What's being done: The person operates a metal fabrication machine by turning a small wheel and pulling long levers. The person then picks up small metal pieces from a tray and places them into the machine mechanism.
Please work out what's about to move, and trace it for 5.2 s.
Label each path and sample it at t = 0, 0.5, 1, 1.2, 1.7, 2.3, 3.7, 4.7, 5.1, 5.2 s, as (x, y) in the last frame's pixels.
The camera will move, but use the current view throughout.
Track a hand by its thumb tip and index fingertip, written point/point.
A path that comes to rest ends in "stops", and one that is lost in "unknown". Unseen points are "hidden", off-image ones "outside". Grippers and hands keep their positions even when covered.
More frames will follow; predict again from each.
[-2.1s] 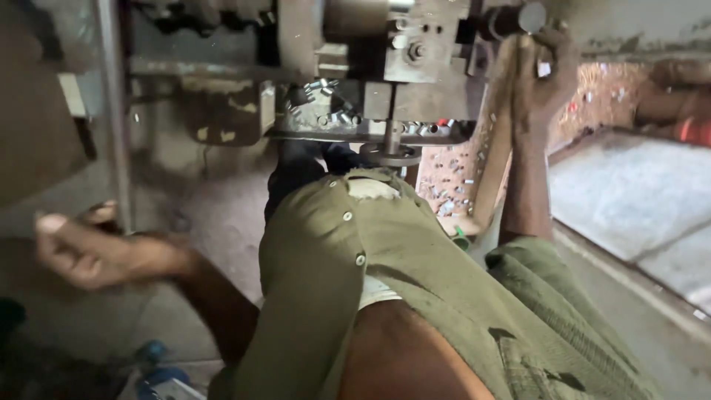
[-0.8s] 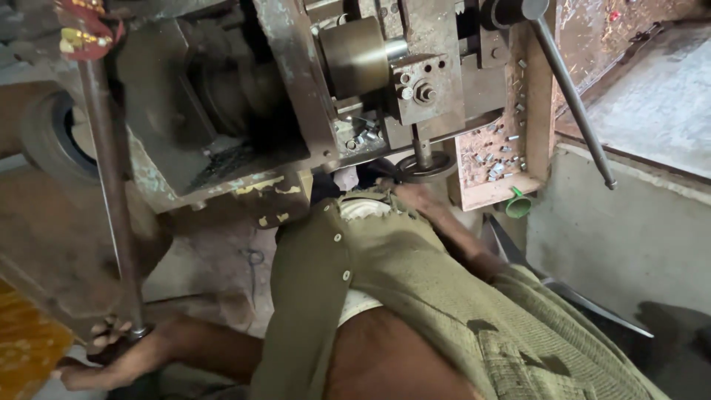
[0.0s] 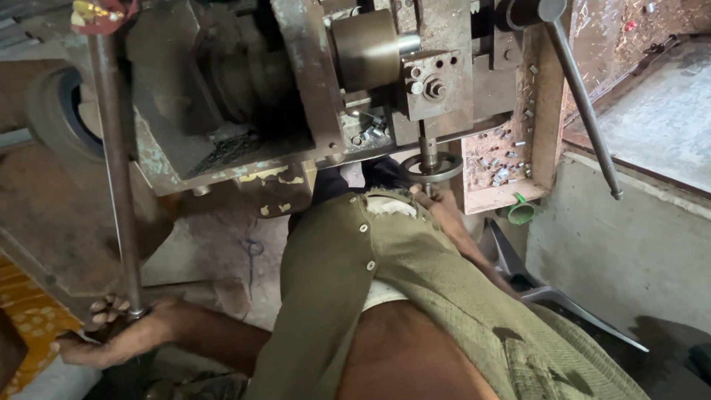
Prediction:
left hand: (68, 360)/(79, 322) (65, 355)/(81, 322) (71, 359)/(66, 325) (67, 358)/(68, 324) (69, 360)/(68, 324) (64, 351)/(78, 326) (58, 354)/(64, 319) (53, 349)/(73, 324) (60, 348)/(78, 320) (118, 332)/(58, 337)
right hand: (417, 194)/(415, 193) (439, 172)/(439, 163) (453, 168)/(435, 181) (468, 163)/(448, 177) (480, 156)/(457, 188) (481, 152)/(457, 182) (419, 186)/(415, 186) (477, 153)/(461, 171) (444, 170)/(427, 188) (409, 175)/(410, 182)

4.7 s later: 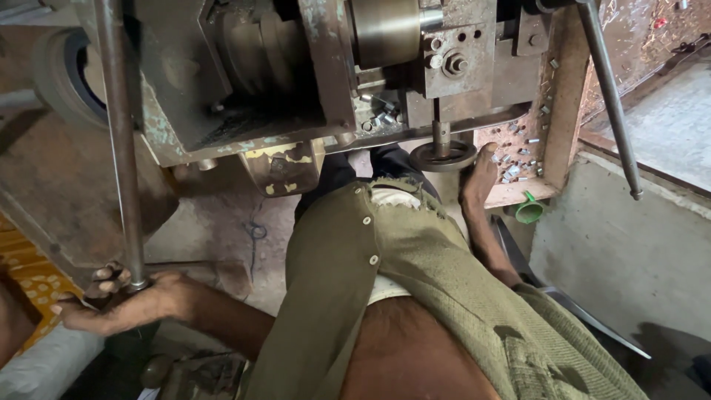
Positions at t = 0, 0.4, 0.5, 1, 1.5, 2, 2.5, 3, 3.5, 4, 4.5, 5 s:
long steel lever with red top: (123, 141) (128, 139) (131, 140) (134, 142) (125, 139) (124, 140) (125, 141) (128, 140) (140, 145) (131, 140) stops
left hand: (59, 316)/(79, 293) (66, 315)/(84, 289) (123, 303)/(64, 304) (136, 285)/(76, 311) (65, 316)/(68, 289) (60, 314)/(67, 291) (68, 316)/(72, 290) (136, 299)/(52, 306) (138, 281)/(87, 315) (65, 320)/(77, 290) stops
right hand: (493, 144)/(474, 162) (458, 160)/(439, 178) (422, 163)/(421, 172) (411, 166)/(406, 162) (446, 177)/(442, 156) (479, 153)/(451, 162) (493, 146)/(462, 160) (419, 157)/(419, 149) (439, 163)/(429, 158) (459, 160)/(454, 151) (491, 148)/(460, 151) (496, 141)/(471, 168)

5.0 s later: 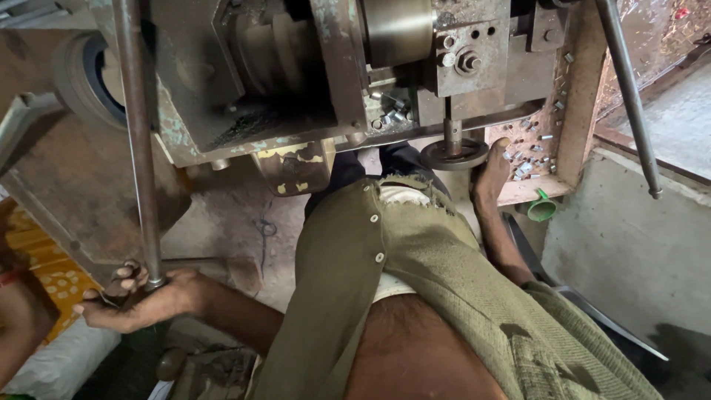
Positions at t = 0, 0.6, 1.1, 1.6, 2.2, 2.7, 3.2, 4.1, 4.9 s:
left hand: (83, 313)/(93, 286) (179, 278)/(82, 306) (98, 308)/(86, 297) (84, 320)/(86, 288) (91, 326)/(93, 289) (119, 309)/(80, 296) (129, 301)/(91, 306) (84, 318)/(88, 287) (87, 323)/(97, 287)
right hand: (506, 139)/(480, 166) (475, 173)/(462, 181) (435, 159)/(434, 158) (424, 175)/(426, 162) (507, 144)/(479, 170) (450, 165)/(444, 182) (427, 178)/(425, 176) (438, 170)/(431, 172) (507, 138)/(482, 166)

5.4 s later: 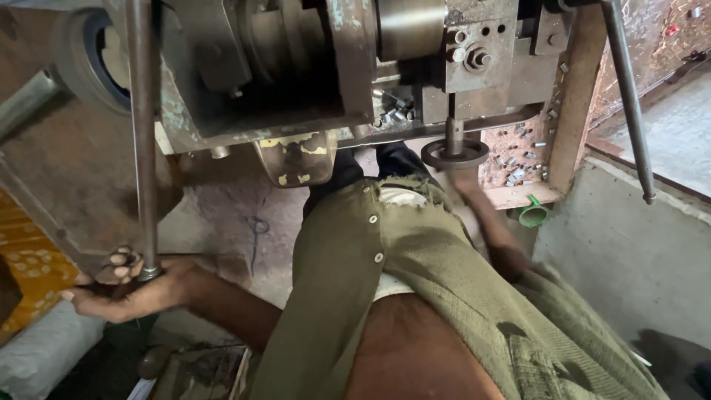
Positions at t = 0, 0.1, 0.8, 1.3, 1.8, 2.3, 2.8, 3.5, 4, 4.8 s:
left hand: (105, 306)/(69, 281) (109, 309)/(67, 280) (84, 310)/(88, 273) (116, 304)/(74, 284) (99, 313)/(106, 277) (92, 312)/(86, 271) (136, 288)/(95, 307) (72, 305)/(93, 276) (79, 311)/(96, 276) (79, 307)/(81, 271)
right hand: (441, 152)/(438, 147) (474, 163)/(468, 159) (437, 170)/(432, 161) (486, 150)/(460, 171) (511, 140)/(481, 165) (417, 157)/(428, 158) (425, 162)/(425, 152) (428, 165)/(433, 153) (512, 140)/(481, 168) (422, 156)/(429, 153)

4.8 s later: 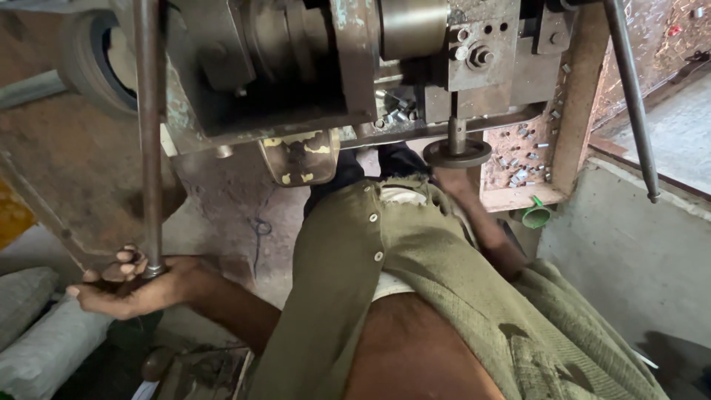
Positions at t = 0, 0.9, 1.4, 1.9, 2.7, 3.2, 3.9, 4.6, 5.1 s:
left hand: (82, 306)/(85, 271) (88, 311)/(85, 273) (89, 313)/(86, 276) (98, 310)/(77, 277) (144, 277)/(85, 291) (140, 267)/(84, 290) (112, 300)/(84, 283) (85, 313)/(102, 279) (90, 318)/(93, 278)
right hand: (423, 158)/(430, 155) (466, 174)/(453, 173) (494, 151)/(468, 150) (508, 146)/(477, 157) (464, 182)/(458, 184) (429, 169)/(426, 161) (499, 148)/(465, 151) (509, 143)/(476, 163) (468, 172)/(462, 172)

